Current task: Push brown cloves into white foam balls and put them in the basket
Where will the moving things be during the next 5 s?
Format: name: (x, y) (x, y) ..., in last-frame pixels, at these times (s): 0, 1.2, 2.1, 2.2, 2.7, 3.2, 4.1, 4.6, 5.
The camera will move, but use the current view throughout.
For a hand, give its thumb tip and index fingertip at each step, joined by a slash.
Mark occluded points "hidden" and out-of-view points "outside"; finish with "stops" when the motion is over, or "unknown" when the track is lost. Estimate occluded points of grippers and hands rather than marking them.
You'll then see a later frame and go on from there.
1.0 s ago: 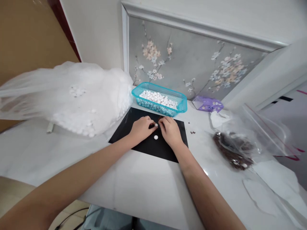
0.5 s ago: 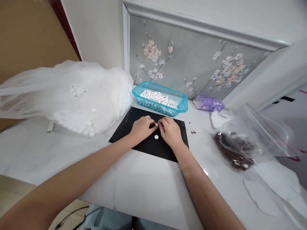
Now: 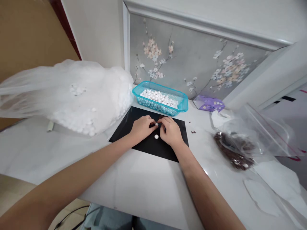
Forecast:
white foam ball: (156, 137) (156, 137) (156, 128) stops
left hand: (157, 126)/(154, 127) (152, 123)/(152, 118) (158, 131)/(161, 125) (158, 129)/(159, 122) stops
right hand: (163, 126)/(157, 124) (163, 121)/(162, 120) (164, 121)/(163, 121) (165, 120)/(164, 121) (160, 124)/(158, 125) (162, 129)/(158, 127) (162, 129)/(157, 128) (161, 130)/(157, 130) (164, 127)/(158, 125)

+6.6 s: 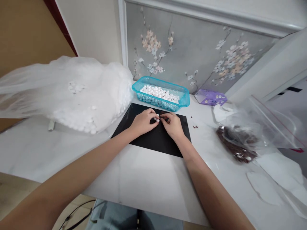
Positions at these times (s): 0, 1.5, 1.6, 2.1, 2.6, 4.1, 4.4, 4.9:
right hand: (163, 119)/(160, 117) (162, 122)/(157, 121) (162, 122)/(157, 121) (163, 125)/(158, 124) (161, 126)/(158, 124) (172, 119)/(169, 115) (172, 119)/(168, 115) (165, 120)/(160, 118)

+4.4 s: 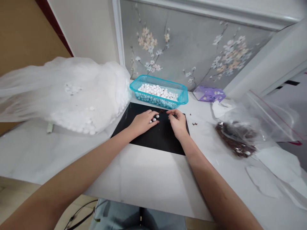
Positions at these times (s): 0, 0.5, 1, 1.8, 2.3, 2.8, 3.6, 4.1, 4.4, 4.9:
handful of white foam balls: hidden hidden hidden hidden hidden hidden (117, 41) (165, 102) stops
left hand: (158, 122)/(158, 115) (157, 121)/(156, 119) (160, 93)/(159, 90) (83, 78)/(81, 84) (86, 98)/(87, 95) (80, 93)/(82, 94) (108, 71)/(105, 77) (151, 108)/(151, 108) (152, 111)/(153, 103) (144, 100)/(146, 98)
right hand: (171, 117)/(167, 113) (164, 118)/(159, 116) (167, 118)/(161, 115) (167, 117)/(161, 116) (166, 117)/(161, 116) (166, 117)/(161, 116) (167, 117)/(161, 117) (166, 117)/(160, 115) (159, 117)/(154, 114) (154, 120)/(151, 119)

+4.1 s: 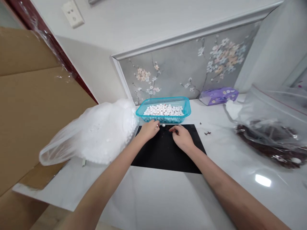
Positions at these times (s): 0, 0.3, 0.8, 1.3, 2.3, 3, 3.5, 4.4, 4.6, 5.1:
white foam ball: hidden hidden (149, 138) (141, 147) (158, 133) (159, 135) stops
left hand: (158, 127)/(159, 127) (160, 130)/(160, 122) (150, 122)/(152, 119) (147, 146)/(143, 143) (159, 135)/(159, 132) (160, 136)/(160, 133) (160, 138)/(160, 135) (156, 132)/(160, 136) (158, 134)/(160, 139) (159, 134)/(161, 139)
right hand: (175, 133)/(169, 132) (168, 134)/(163, 132) (163, 139)/(161, 138) (165, 138)/(164, 139) (161, 132)/(162, 136) (161, 133)/(163, 136) (160, 134)/(165, 137) (160, 139)/(159, 132) (160, 138)/(160, 136) (161, 138)/(159, 137)

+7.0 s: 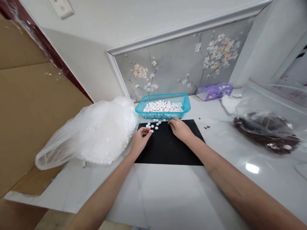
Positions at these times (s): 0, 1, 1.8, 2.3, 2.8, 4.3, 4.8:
white foam ball: (152, 131) (153, 128) (154, 130) (155, 131) (156, 132) (154, 130) (160, 121)
left hand: (153, 131)/(151, 130) (154, 129)/(154, 127) (155, 132)/(156, 129) (156, 132)/(157, 130) (156, 134)/(157, 131) (154, 127)/(156, 133) (150, 126)/(154, 130)
right hand: (171, 124)/(167, 125) (157, 127)/(159, 130) (157, 129)/(158, 131) (156, 130)/(160, 132) (156, 131)/(161, 132) (156, 132)/(158, 130) (162, 122)/(162, 121)

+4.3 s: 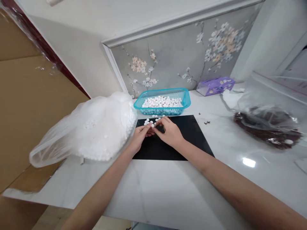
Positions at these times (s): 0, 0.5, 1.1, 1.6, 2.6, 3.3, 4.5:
white foam ball: (153, 126) (158, 116) (183, 101) hidden hidden hidden hidden
left hand: (152, 123)/(155, 129) (148, 122)/(152, 126) (146, 122)/(151, 128) (151, 129)/(152, 125) (155, 127)/(156, 124) (156, 129)/(156, 127) (153, 124)/(156, 129)
right hand: (154, 128)/(156, 126) (160, 118)/(161, 116) (184, 101)/(184, 101) (172, 123)/(171, 122) (156, 126)/(159, 128) (155, 127)/(159, 129) (155, 127)/(154, 126)

